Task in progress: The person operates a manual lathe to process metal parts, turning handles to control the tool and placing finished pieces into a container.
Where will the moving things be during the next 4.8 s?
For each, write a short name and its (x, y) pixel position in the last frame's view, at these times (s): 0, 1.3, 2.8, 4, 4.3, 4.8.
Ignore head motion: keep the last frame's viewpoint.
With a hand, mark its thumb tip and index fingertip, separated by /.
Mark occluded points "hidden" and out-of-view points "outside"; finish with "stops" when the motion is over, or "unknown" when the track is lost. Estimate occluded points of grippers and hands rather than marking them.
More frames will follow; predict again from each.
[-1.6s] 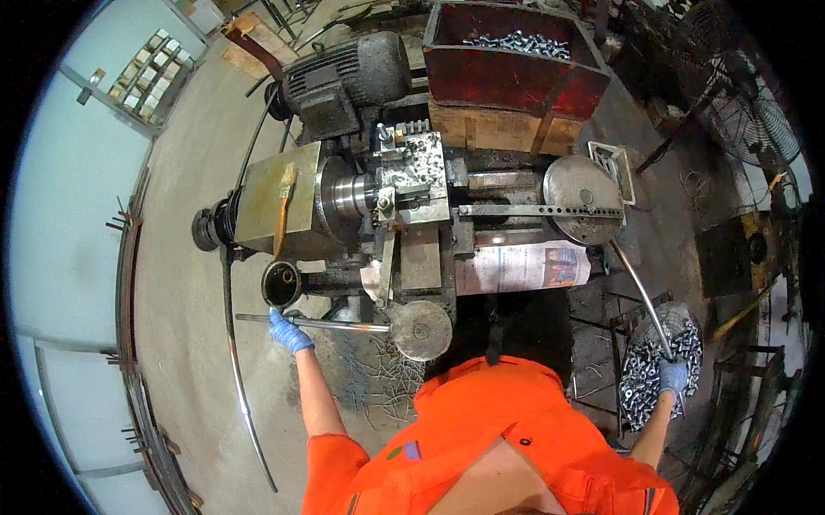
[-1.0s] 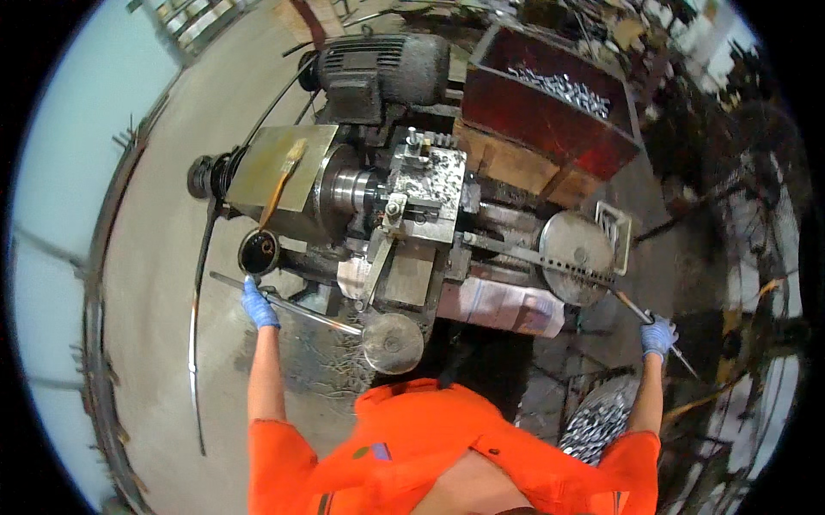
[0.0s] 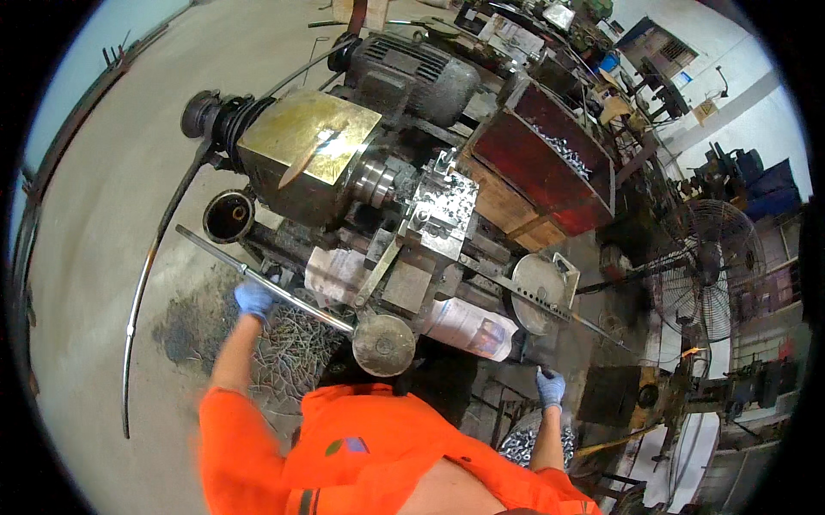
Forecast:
long steel chuck clamping lever: (144, 274) (177, 295) (178, 228) (201, 232) (172, 305) (172, 305)
small cylindrical metal part: hidden hidden hidden (539, 393) (475, 332) (445, 314)
left hand: (275, 279)/(264, 286) (192, 298)/(179, 312) (187, 257)/(183, 256) (233, 249)/(231, 226) (449, 312)/(451, 333) (445, 308)/(442, 316)
right hand: (539, 370)/(542, 371) (372, 201)/(396, 198) (592, 348)/(594, 353) (532, 394)/(538, 390) (461, 369)/(471, 347) (427, 350)/(435, 331)

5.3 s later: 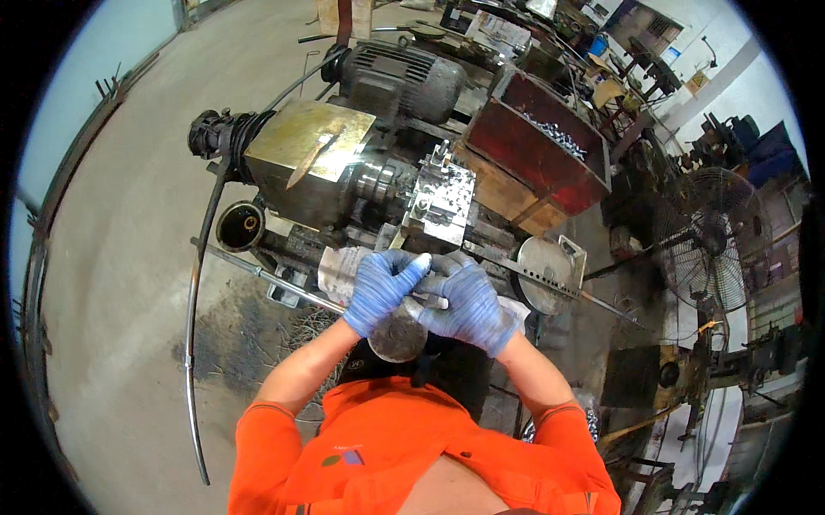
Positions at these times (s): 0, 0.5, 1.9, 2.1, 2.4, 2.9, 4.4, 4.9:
steel carriage feed lever: (611, 310) (611, 310) (611, 310) (611, 310) (611, 310) (611, 310) (611, 336) (612, 338)
long steel chuck clamping lever: (191, 306) (191, 306) (192, 322) (191, 336) (162, 310) (153, 271) (166, 293) (166, 293)
wooden-handled brush: (314, 154) (314, 154) (314, 154) (314, 154) (314, 154) (314, 154) (342, 184) (370, 222)
small cylindrical metal part: (425, 274) (393, 223) hidden hidden hidden (395, 187) (411, 190) (411, 190)
left hand: (426, 261)/(424, 272) (320, 255)/(312, 240) (204, 344)/(193, 351) (202, 358)/(195, 364) (156, 343)/(151, 339) (151, 285)/(146, 280) (345, 202)/(342, 182) (375, 231)/(371, 220)
right hand: (415, 307)/(415, 287) (390, 249)/(404, 235) (376, 207)/(393, 198) (370, 204)/(389, 195) (371, 202)/(397, 197) (404, 192)/(417, 191) (588, 330)/(606, 322) (588, 329)/(606, 323)

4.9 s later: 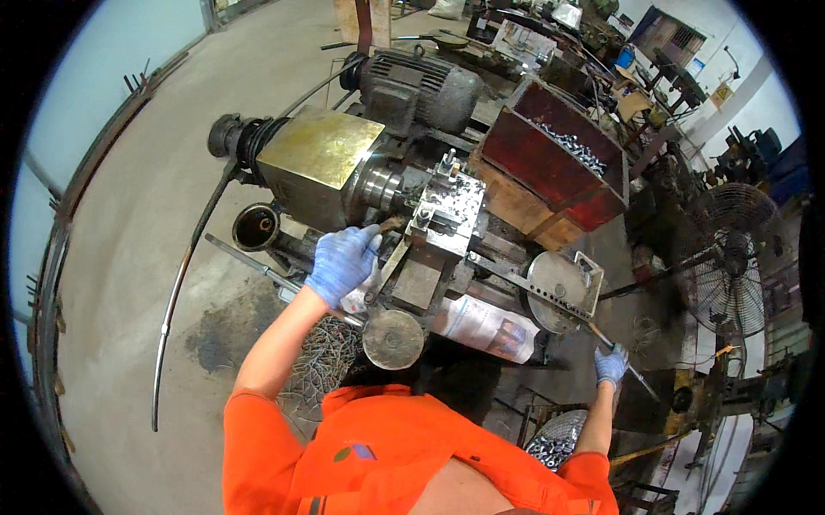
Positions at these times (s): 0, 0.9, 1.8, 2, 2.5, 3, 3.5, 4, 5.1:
steel carriage feed lever: (623, 360) (594, 394) (587, 399) (587, 399) (586, 399) (584, 398) (583, 398) (582, 400) (575, 405)
wooden-handled brush: (379, 229) (329, 165) stops
left hand: (377, 238)/(375, 227) (238, 267)/(240, 276) (252, 250)/(256, 271) (253, 249)/(257, 269) (253, 249)/(257, 269) (252, 247)/(257, 267) (251, 247)/(258, 268) (251, 250)/(258, 265) (247, 249)/(254, 255)
right hand: (599, 350)/(619, 345) (596, 438)/(604, 440) (587, 446)/(592, 453) (589, 447)/(594, 454) (586, 449)/(593, 455) (583, 451)/(591, 455) (581, 450)/(592, 453) (580, 450)/(594, 453) (574, 457)/(580, 463)

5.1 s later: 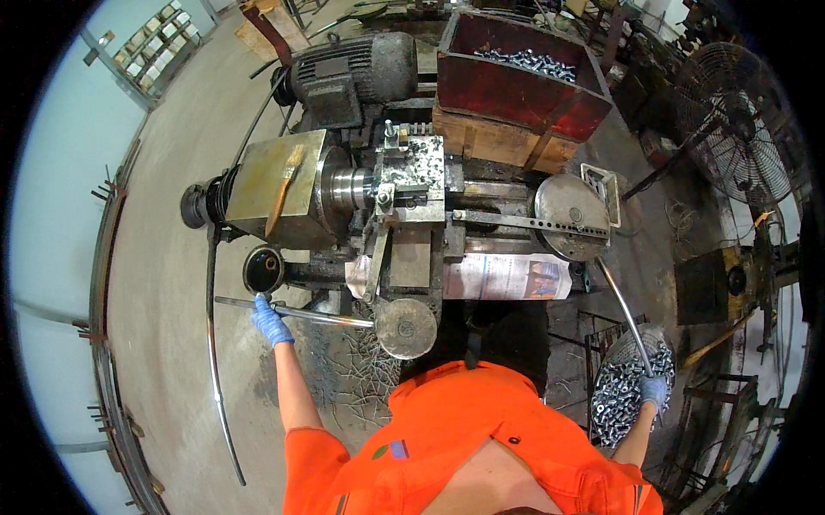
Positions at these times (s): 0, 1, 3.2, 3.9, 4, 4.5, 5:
steel carriage feed lever: (630, 322) (628, 323) (654, 285) (656, 232) stops
left hand: (258, 294)/(267, 295) (257, 294)/(268, 294) (255, 300)/(268, 298) (299, 315)/(296, 316) (313, 310)/(307, 309) (323, 312)/(319, 312) (242, 317)/(239, 314)
right hand: (645, 377)/(653, 382) (643, 378)/(652, 384) (643, 272)/(650, 277) (616, 261)/(632, 254) (609, 277)/(621, 274) (603, 287)/(611, 284) (405, 200)/(417, 181)

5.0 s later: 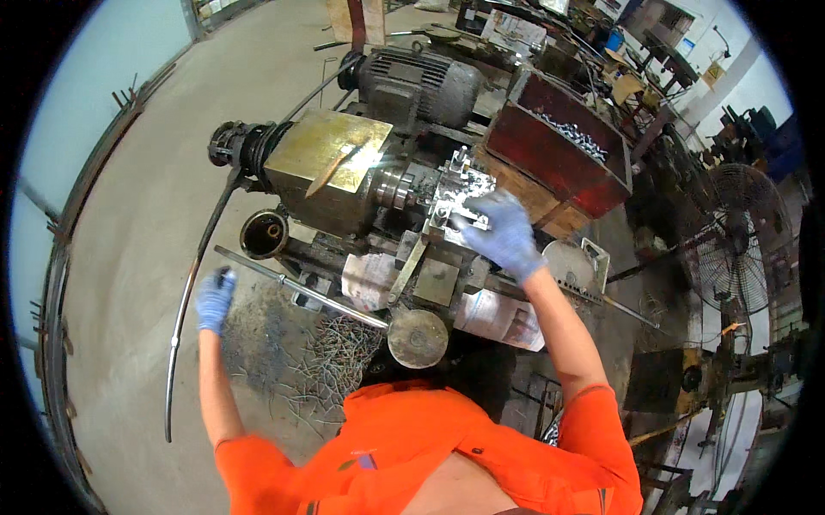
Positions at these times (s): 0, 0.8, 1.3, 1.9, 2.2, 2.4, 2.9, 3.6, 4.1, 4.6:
long steel chuck clamping lever: (184, 299) (219, 293) (221, 274) (268, 267) (268, 267) (268, 267) (268, 267) (268, 267) (268, 267) (224, 280)
small cylindrical metal part: hidden hidden hidden hidden hidden hidden hidden (480, 309) (474, 316) (429, 218)
left hand: (228, 279)/(224, 274) (226, 297)/(215, 300) (223, 276)/(221, 281) unknown
right hand: (456, 221)/(467, 209) (392, 211)/(416, 200) (553, 172)/(580, 144) (562, 407)/(568, 413) (570, 418)/(577, 420) (569, 414)/(575, 416) (580, 403)/(584, 413) (438, 347)/(454, 323) (449, 349)/(454, 332) (418, 242)/(429, 225)

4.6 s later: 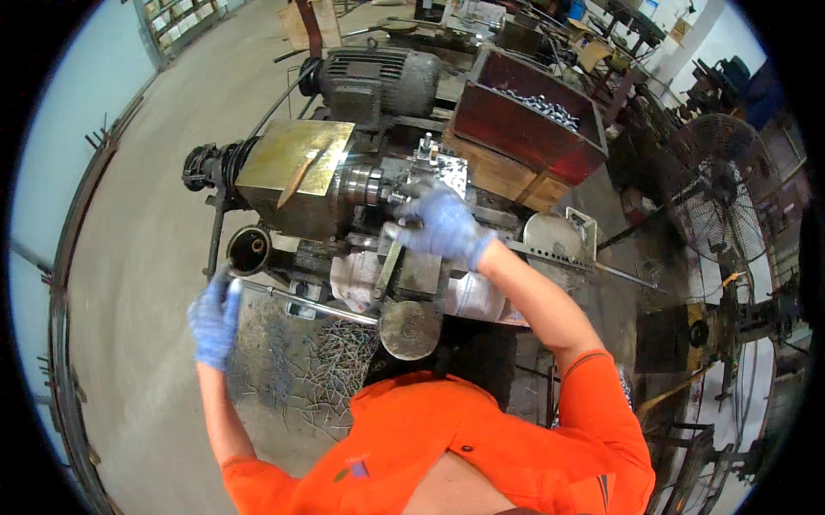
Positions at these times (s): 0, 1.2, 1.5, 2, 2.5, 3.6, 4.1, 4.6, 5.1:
steel carriage feed lever: (629, 277) (629, 277) (629, 277) (629, 277) (629, 277) (629, 277) (634, 278) (633, 302) (613, 334)
long steel chuck clamping lever: (210, 303) (185, 343) (165, 318) (180, 331) stops
steel lathe tool carriage: (438, 184) (438, 184) (438, 184) (438, 184) (438, 184) (438, 184) (438, 184) (426, 196) (422, 196)
small cylindrical metal part: (397, 210) hidden hidden (385, 192) stops
left hand: (236, 289)/(226, 271) (181, 365)/(174, 360) (155, 346)/(147, 337) (240, 229)/(217, 206) (300, 204)/(291, 187) (286, 193)/(283, 181) (241, 234)/(233, 219) (295, 314)/(289, 313) (266, 313)/(260, 309)
right hand: (391, 235)/(400, 216) (356, 217)/(384, 205) (355, 212)/(391, 205) (424, 229)/(433, 223) (523, 321)/(527, 321) (529, 310)/(533, 307) (598, 276)/(604, 269) (615, 300)/(628, 289) (623, 352)/(632, 353)

